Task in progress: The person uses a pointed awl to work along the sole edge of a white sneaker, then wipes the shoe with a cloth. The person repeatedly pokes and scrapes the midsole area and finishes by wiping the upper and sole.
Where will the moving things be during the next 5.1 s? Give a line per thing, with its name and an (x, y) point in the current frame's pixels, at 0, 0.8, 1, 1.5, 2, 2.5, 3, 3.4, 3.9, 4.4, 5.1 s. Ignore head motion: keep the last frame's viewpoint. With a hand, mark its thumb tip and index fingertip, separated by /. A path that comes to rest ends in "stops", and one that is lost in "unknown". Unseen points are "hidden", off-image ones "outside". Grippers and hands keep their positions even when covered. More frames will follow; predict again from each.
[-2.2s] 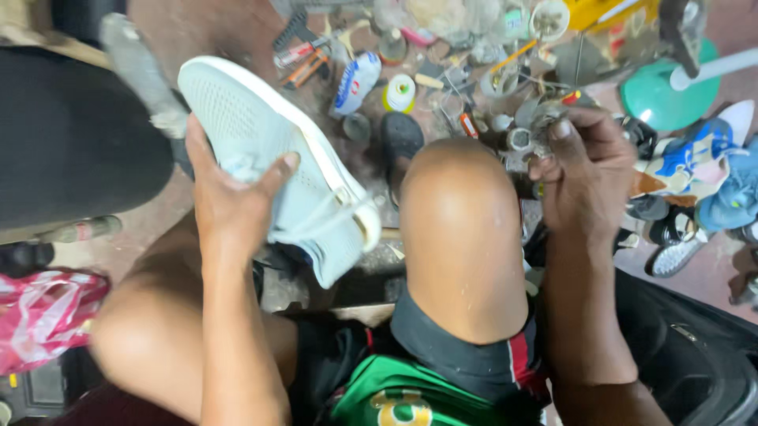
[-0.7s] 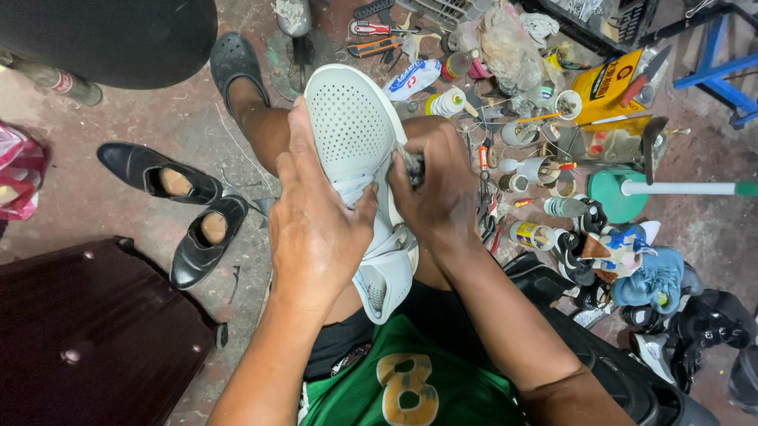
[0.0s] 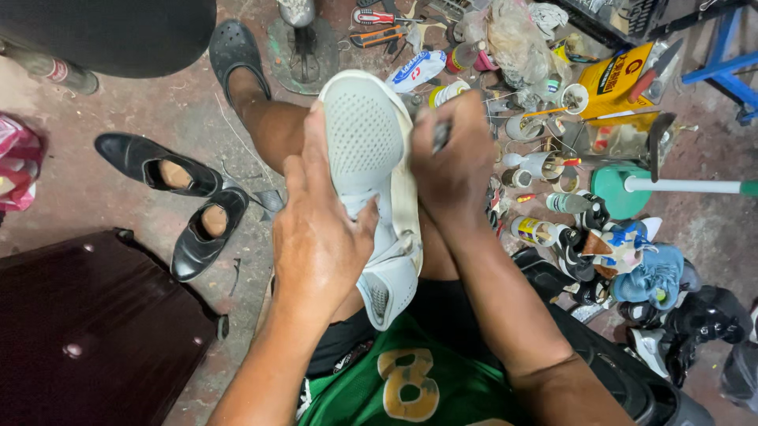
light gray sneaker with white sole: (373, 195) (374, 215) (386, 220) (411, 240) (423, 255) (416, 260) (416, 274) (411, 280) (416, 278) stops
small crumpled gray cloth: (438, 136) (415, 163) (422, 161) (470, 188) (474, 190) (470, 193) (467, 203) (460, 197) (458, 206) stops
left hand: (371, 203)/(303, 108) (368, 208)/(314, 117) (379, 215)/(340, 122) (436, 250)/(393, 131) (438, 208)/(416, 147) (432, 213)/(408, 155) (431, 228)/(409, 170) (430, 235)/(413, 175) (423, 231)/(416, 176) (421, 235)/(418, 178) (430, 229)/(429, 171)
right hand: (422, 111)/(441, 114) (407, 176)/(425, 154) (416, 163)/(429, 150) (449, 180)/(471, 158) (460, 184)/(480, 166) (457, 191)/(474, 171) (456, 206)/(472, 182) (458, 202)/(461, 179) (455, 215)/(462, 183) (453, 212)/(457, 188) (451, 211)/(455, 186)

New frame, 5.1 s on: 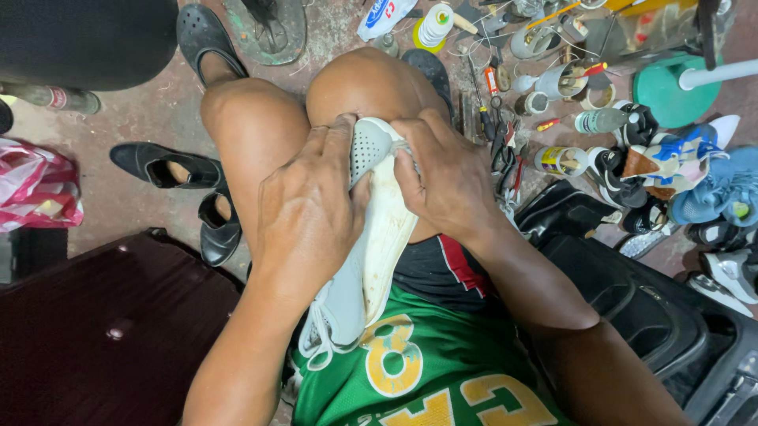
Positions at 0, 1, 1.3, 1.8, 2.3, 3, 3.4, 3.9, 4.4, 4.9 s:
light gray sneaker with white sole: (367, 234) (364, 236) (367, 236) (361, 234) (357, 238) (372, 244) (373, 254) (343, 265) (315, 255) (281, 246)
small crumpled gray cloth: (402, 148) (392, 144) (398, 141) (402, 160) (395, 156) (440, 158) (457, 176) (479, 153) (391, 182) (382, 196)
left hand: (366, 178)/(346, 114) (355, 180)/(339, 115) (357, 176)/(345, 117) (340, 177)/(334, 116) (346, 179)/(335, 121) (338, 238)/(350, 205) (333, 237)/(341, 210) (299, 239)/(301, 207) (215, 250)/(173, 221) (225, 272)/(165, 217)
right hand: (400, 154)/(397, 126) (401, 149)/(385, 115) (402, 148)/(390, 116) (396, 166)/(388, 122) (387, 154)/(374, 116) (417, 154)/(413, 132) (432, 167)/(412, 133) (481, 150)/(455, 136) (365, 219)/(375, 179) (368, 212)/(378, 192)

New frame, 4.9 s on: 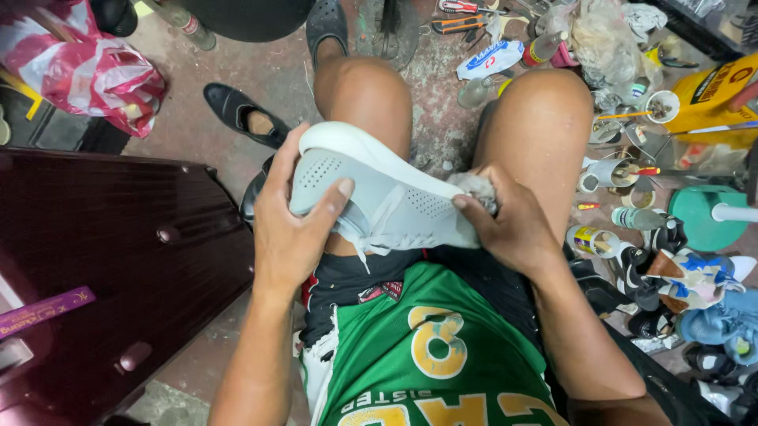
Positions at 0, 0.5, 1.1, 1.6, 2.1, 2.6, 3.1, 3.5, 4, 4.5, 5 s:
light gray sneaker with white sole: (381, 195) (425, 170) (429, 165) (454, 155) (458, 164) (455, 171) (455, 170) (454, 171) (463, 145) (452, 141) (447, 138)
small crumpled gray cloth: (474, 188) (487, 143) (453, 124) (470, 127) (477, 133) (483, 139) (483, 133) (509, 132) (518, 188) (495, 189) (501, 175)
left hand: (345, 190)/(309, 129) (413, 141)/(386, 59) (428, 125)/(408, 54) (494, 188)/(433, 68) (455, 177)/(426, 80) (457, 183)/(424, 89) (470, 220)/(432, 125) (469, 209)/(417, 128) (476, 166)/(441, 95) (460, 169)/(435, 98) (441, 220)/(477, 198)
right hand: (458, 198)/(470, 185) (507, 165)/(505, 143) (464, 140)/(456, 117) (472, 132)/(472, 112) (482, 126)/(488, 118) (491, 143)/(478, 130) (476, 146)/(480, 127) (510, 151)/(513, 136) (505, 195)/(528, 173) (474, 203)/(486, 189) (486, 189)/(488, 177)

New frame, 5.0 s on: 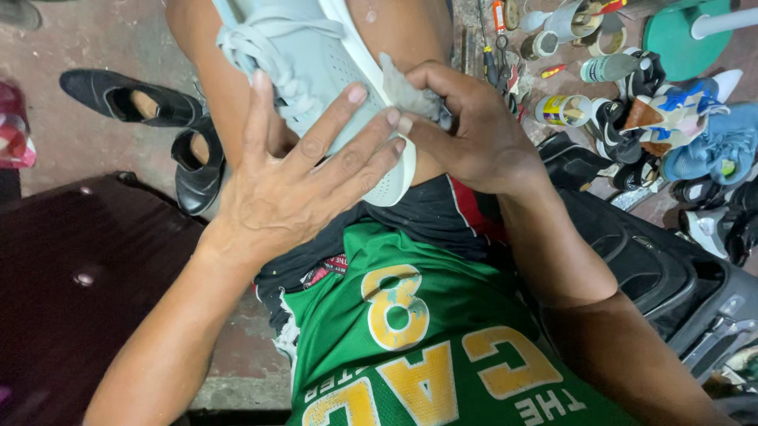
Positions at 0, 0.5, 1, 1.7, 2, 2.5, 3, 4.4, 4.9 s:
light gray sneaker with white sole: (326, 71) (313, 21) (304, 17) (300, 16) (300, 20) (297, 28) (291, 21) (283, 23) (287, 14)
small crumpled gray cloth: (412, 97) (451, 14) (451, 17) (442, 15) (427, 19) (408, 29) (431, 53) (440, 31) (440, 69)
left hand: (359, 178)/(390, 140) (400, 133)/(415, 86) (437, 127)/(434, 51) (434, 125)/(394, 36) (430, 129)/(397, 47) (416, 146)/(391, 53) (417, 146)/(414, 67) (407, 136)/(415, 100) (410, 132)/(423, 96)
right hand: (398, 123)/(398, 104) (444, 51)/(420, 39) (440, 46)/(422, 35) (433, 46)/(421, 34) (426, 56)/(433, 33) (417, 66)/(425, 37) (444, 101)/(436, 56) (462, 86)/(446, 44) (448, 105)/(461, 84)

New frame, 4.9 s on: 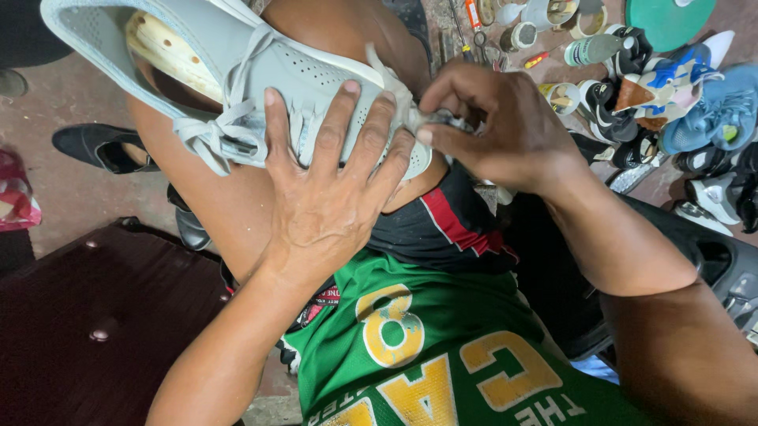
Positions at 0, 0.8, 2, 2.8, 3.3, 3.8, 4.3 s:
light gray sneaker with white sole: (249, 80) (248, 85) (243, 82) (249, 82) (281, 89) (298, 84) (337, 155)
small crumpled gray cloth: (409, 104) (399, 93) (441, 57) (418, 113) (425, 149) (441, 136) (441, 144)
left hand: (387, 172)/(394, 136) (388, 174)/(389, 132) (383, 176)/(385, 136) (381, 176)/(386, 133) (255, 115)/(153, 76) (185, 73)/outside (242, 79)/(195, 93)
right hand: (422, 138)/(432, 116) (419, 118)/(412, 86) (448, 95)/(458, 83) (417, 124)/(410, 100) (415, 159)/(414, 124) (445, 148)/(433, 110) (390, 162)/(414, 110)

